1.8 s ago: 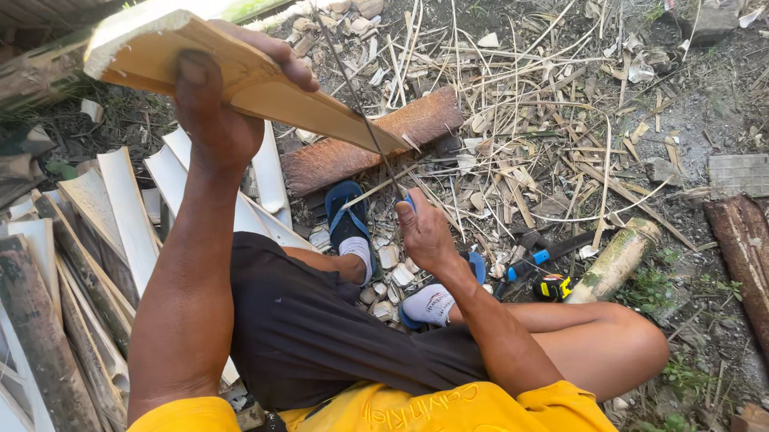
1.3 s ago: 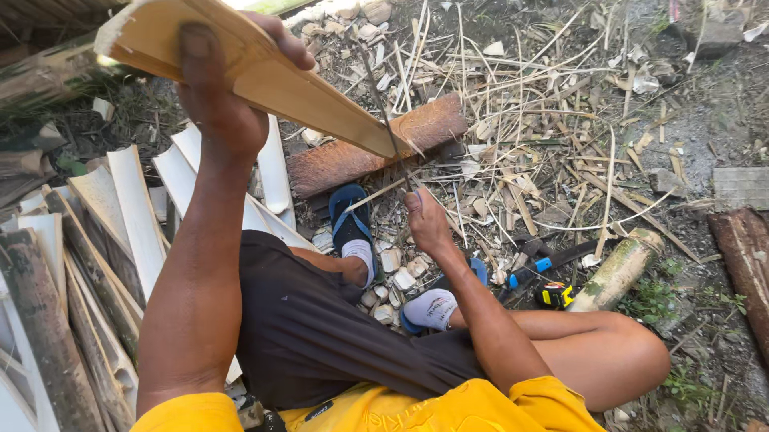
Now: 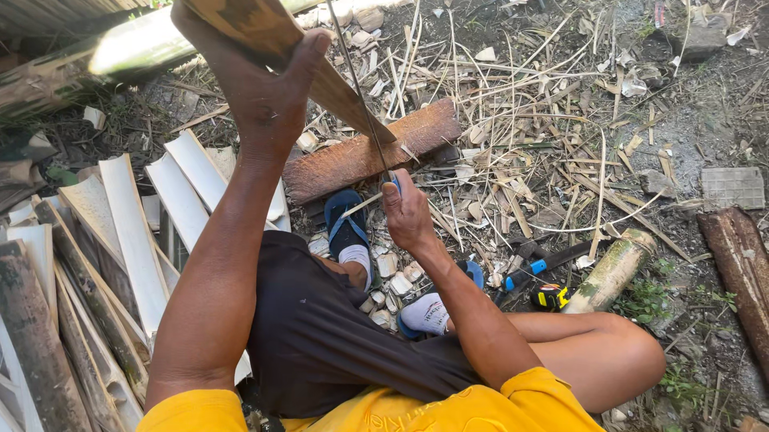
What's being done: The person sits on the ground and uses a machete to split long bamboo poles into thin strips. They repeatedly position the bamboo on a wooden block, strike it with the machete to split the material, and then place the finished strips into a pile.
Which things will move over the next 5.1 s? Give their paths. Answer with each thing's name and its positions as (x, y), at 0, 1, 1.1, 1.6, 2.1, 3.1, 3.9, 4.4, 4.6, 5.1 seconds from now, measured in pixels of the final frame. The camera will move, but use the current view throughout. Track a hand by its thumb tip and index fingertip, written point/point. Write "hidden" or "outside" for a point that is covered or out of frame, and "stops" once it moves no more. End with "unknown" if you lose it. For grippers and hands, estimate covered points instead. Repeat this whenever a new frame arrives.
machete with blue handle: (363, 102) (387, 132) (373, 112) (410, 160) (414, 157) (435, 48) (370, 111) (432, 77) (370, 122) (371, 120)
split bamboo slat with dark mottled back: (318, 74) (313, 86) (316, 81) (314, 94) (230, 102) (216, 100) (218, 111) stops
left hand: (318, 53)/outside (291, 35)/(221, 4) (301, 36)/(248, 8) (298, 68)/(262, 26) (330, 124)/(308, 90) (341, 121)/(322, 97) (339, 123)/(320, 101) stops
right hand: (391, 185)/(394, 192) (411, 184)/(412, 201) (405, 190)/(406, 202) (423, 208)/(425, 217) (427, 216)/(434, 211) (413, 113)/(420, 103) (393, 159)/(403, 154) (397, 148)/(407, 144) (392, 171)/(404, 166) (394, 175)/(405, 170)

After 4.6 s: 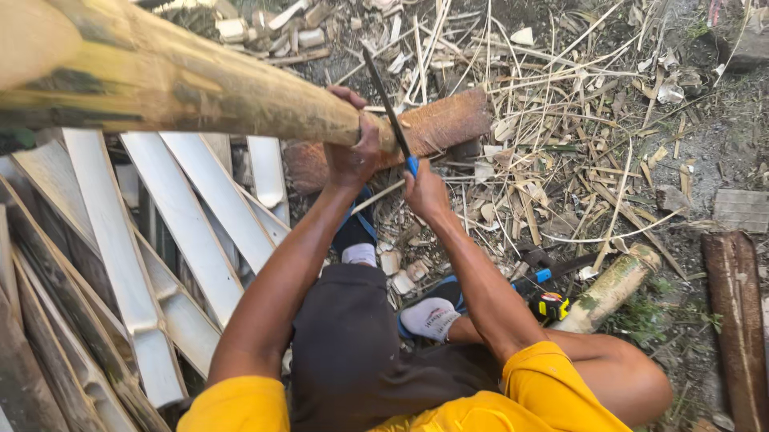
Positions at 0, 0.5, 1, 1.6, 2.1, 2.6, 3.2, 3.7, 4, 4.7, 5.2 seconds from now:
machete with blue handle: (389, 114) (389, 111) (401, 97) (398, 131) (332, 144) (328, 163) (370, 148) (480, 167) (431, 154) (428, 120) (442, 121)
split bamboo slat with dark mottled back: (228, 91) (230, 93) (230, 108) (183, 159) (97, 149) hidden hidden hidden hidden hidden hidden
split bamboo slat with smooth tan back: (219, 202) (219, 202) (219, 202) (219, 202) (219, 202) (219, 202) (219, 202) (222, 183) (275, 101) outside outside
left hand: (367, 119)/(349, 91) (367, 121)/(350, 95) (364, 120)/(347, 96) (309, 160)/(299, 149) (202, 151)/(191, 143) (227, 184)/(214, 177) (292, 204)/(249, 186) (251, 194)/(242, 185) (265, 89)/(231, 83) (367, 75)/(244, 25) (287, 11)/outside
right hand: (406, 171)/(418, 166) (406, 174)/(417, 170) (408, 168)/(421, 161) (415, 195)/(421, 194) (389, 214)/(391, 220) (386, 216)/(387, 224) (417, 228)/(415, 238) (454, 217)/(456, 222) (424, 220)/(430, 217) (393, 178)/(399, 172) (390, 162)/(401, 157)

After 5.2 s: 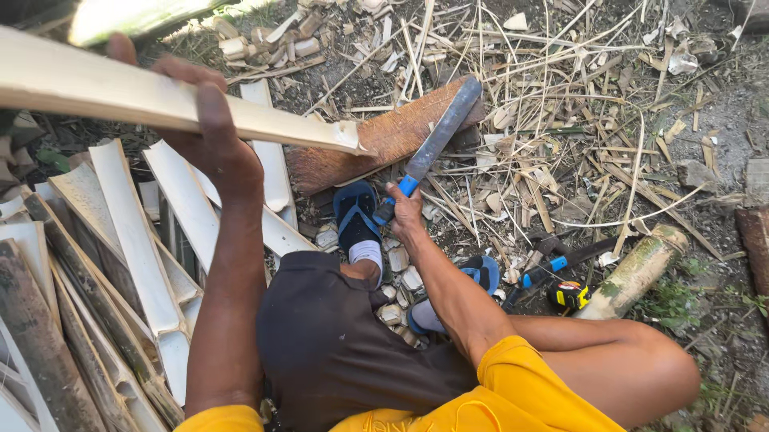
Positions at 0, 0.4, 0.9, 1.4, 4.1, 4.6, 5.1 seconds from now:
machete with blue handle: (439, 138) (446, 139) (529, 134) (414, 178) (355, 147) (364, 165) (366, 173)
split bamboo slat with smooth tan back: (192, 106) (169, 115) (127, 180) (175, 200) hidden hidden hidden
left hand: (215, 102)/(117, 57) (225, 124)/(136, 70) (241, 142)/(152, 89) (137, 113)/outside unknown
right hand: (388, 185)/(399, 178) (385, 176)/(395, 172) (465, 161)/(478, 160) (413, 248)/(424, 233) (373, 202)/(383, 198) (377, 205)/(389, 194) (375, 203)/(389, 193)

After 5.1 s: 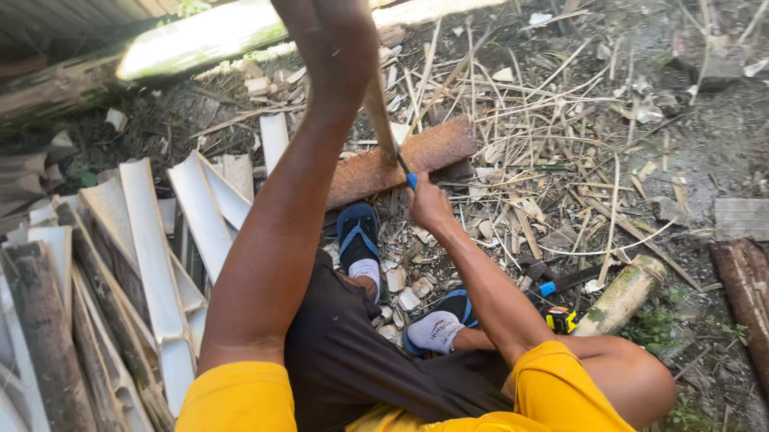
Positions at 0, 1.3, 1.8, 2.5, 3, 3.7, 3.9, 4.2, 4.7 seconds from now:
machete with blue handle: (401, 162) (396, 98) (382, 92) (365, 107) (388, 124) (384, 102) (376, 114) (390, 157) (380, 135)
split bamboo slat with smooth tan back: hidden (338, 116) (352, 125) (339, 111) (351, 115) (349, 107) (349, 108) (349, 101) (365, 71)
right hand: (408, 190)/(421, 182) (417, 208)/(430, 182) (401, 187)/(416, 162) (394, 190)/(408, 175) (402, 192)/(416, 184) (403, 194)/(416, 180) (405, 197)/(418, 187) (403, 204)/(415, 197) (408, 199)/(418, 187)

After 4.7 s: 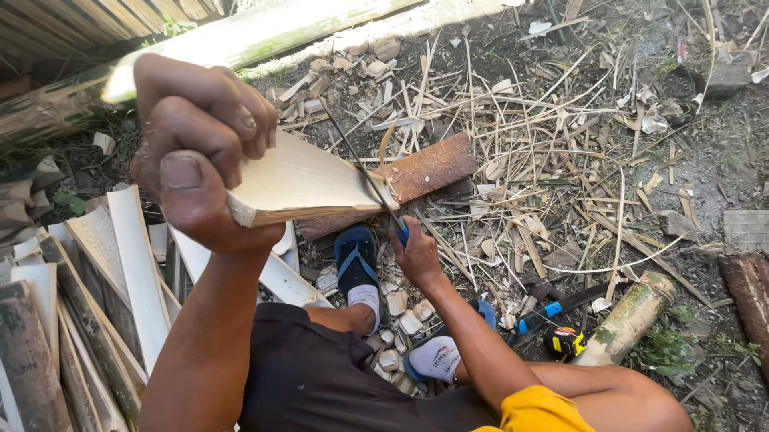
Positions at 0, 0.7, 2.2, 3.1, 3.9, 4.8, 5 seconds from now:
machete with blue handle: (363, 168) (429, 224) (343, 184) (371, 177) (359, 188) (389, 202) (363, 157)
split bamboo slat with smooth tan back: (306, 180) (252, 196) (292, 221) (279, 216) (271, 171) (308, 185) (323, 182)
left hand: (178, 153)/(230, 163) (204, 151)/(83, 73) (202, 179)/(261, 152) (171, 175)/(227, 145) (139, 136)/(139, 89) (289, 146)/(178, 80) (322, 133)/(182, 83)
right hand: (395, 235)/(406, 221) (422, 281)/(435, 271) (395, 290)/(396, 284) (396, 251)/(401, 260) (380, 246)/(386, 252) (405, 254)/(402, 270) (391, 257)/(391, 266)

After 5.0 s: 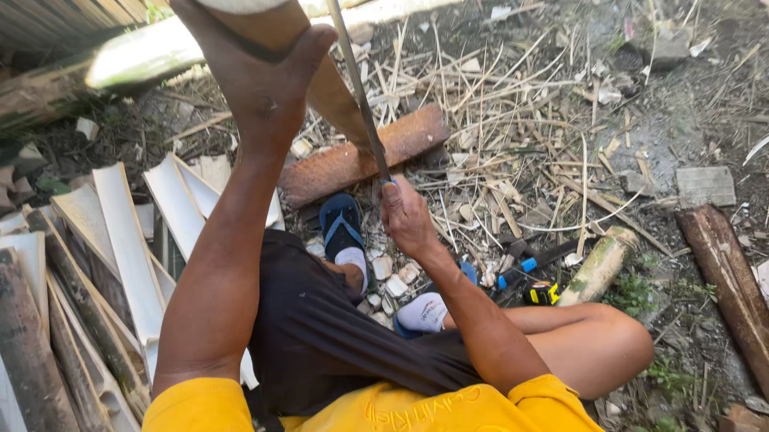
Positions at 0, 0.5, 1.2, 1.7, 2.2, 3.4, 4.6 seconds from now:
machete with blue handle: (361, 96) (363, 108) (396, 137) (414, 156) (418, 155) (369, 100) (373, 107)
split bamboo slat with smooth tan back: (327, 90) (324, 88) (316, 88) (296, 75) (240, 97) (243, 128) (255, 120)
left hand: (326, 41)/outside (308, 60)/(174, 23) (273, 51)/(151, 20) (296, 68)/(256, 37) (340, 120)/(309, 85) (354, 126)/(332, 99) (362, 120)/(335, 92)
right hand: (390, 191)/(390, 206) (389, 190)/(393, 198) (413, 188)/(417, 203) (423, 206)/(425, 218) (425, 212)/(433, 206) (391, 154)/(401, 145) (392, 163)/(404, 156)

